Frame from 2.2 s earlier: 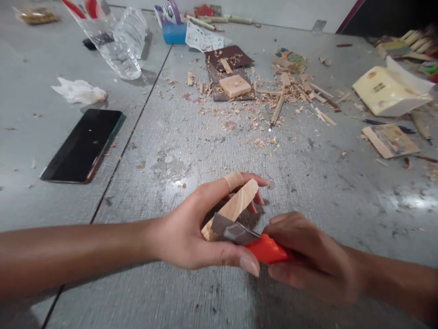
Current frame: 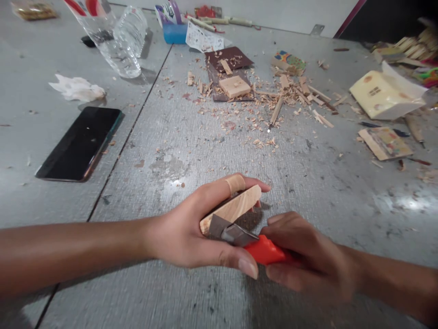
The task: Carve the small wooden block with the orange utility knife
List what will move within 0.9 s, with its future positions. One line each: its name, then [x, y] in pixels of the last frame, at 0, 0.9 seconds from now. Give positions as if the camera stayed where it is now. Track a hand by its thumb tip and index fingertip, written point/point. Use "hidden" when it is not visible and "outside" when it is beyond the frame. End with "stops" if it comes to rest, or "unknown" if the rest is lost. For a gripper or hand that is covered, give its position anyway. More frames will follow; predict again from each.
left hand: [261, 303]/[271, 194] [255, 280]/[269, 202]

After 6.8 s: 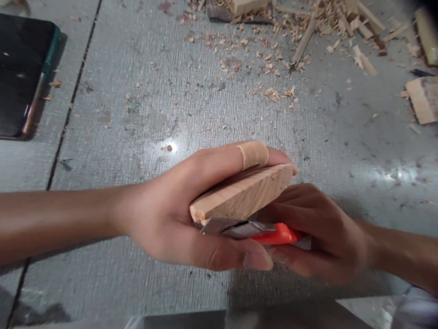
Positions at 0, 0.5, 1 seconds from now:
left hand: [271, 256]/[296, 179] [269, 266]/[291, 179] [277, 254]/[293, 179]

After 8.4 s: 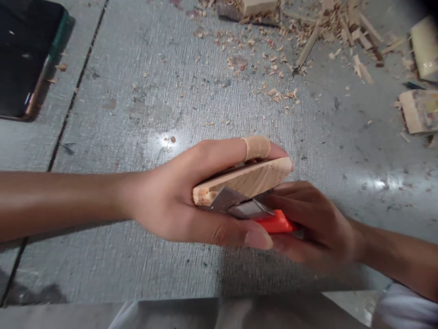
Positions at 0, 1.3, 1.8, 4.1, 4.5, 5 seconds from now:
left hand: [283, 247]/[288, 177] [297, 218]/[291, 180] [305, 234]/[284, 183] [295, 249]/[291, 180] [284, 258]/[292, 182] [267, 255]/[298, 183]

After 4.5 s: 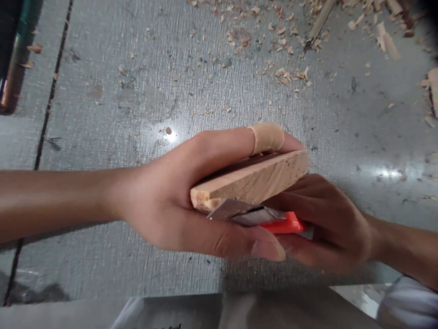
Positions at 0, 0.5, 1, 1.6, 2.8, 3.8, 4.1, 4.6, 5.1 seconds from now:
small wooden block: [250, 180] [250, 181] [249, 181] [242, 182] [236, 161] [233, 139] [232, 137] hidden hidden
orange utility knife: [273, 222] [273, 222] [271, 221] [267, 218] [266, 220] [265, 210] [269, 209] [271, 202] [269, 195]
right hand: [271, 243]/[285, 242] [271, 243]/[276, 241] [271, 238]/[260, 232] [275, 244]/[266, 239] [279, 262]/[294, 248] [286, 255]/[277, 244] [288, 253]/[272, 240] [283, 242]/[270, 227] [276, 232]/[272, 222]

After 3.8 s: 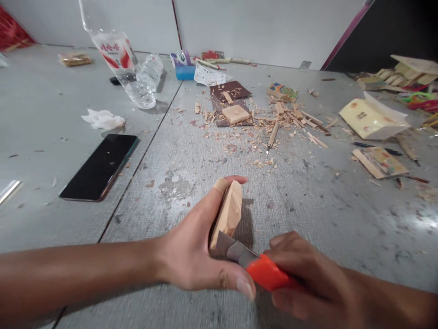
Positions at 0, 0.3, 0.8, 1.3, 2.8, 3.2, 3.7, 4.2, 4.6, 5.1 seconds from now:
small wooden block: [227, 216] [227, 215] [223, 211] [222, 206] [227, 226] [227, 228] [227, 228] [226, 226] [230, 229] [229, 229]
orange utility knife: [259, 267] [261, 266] [263, 259] [260, 252] [259, 260] [261, 270] [262, 262] [260, 264] stops
left hand: [268, 321]/[247, 184] [270, 307]/[243, 191] [274, 282]/[237, 194] [269, 259]/[230, 198] outside/[252, 198] outside/[252, 185] [274, 305]/[253, 204] [267, 314]/[254, 197] [266, 321]/[257, 201] [266, 315]/[256, 196]
right hand: [273, 304]/[276, 307] [273, 300]/[272, 303] [270, 292]/[270, 289] [263, 282]/[270, 283] [269, 293]/[261, 286] [274, 307]/[272, 302] [275, 301]/[274, 300] [272, 301]/[275, 301] [269, 304]/[274, 298] [271, 301]/[278, 300]

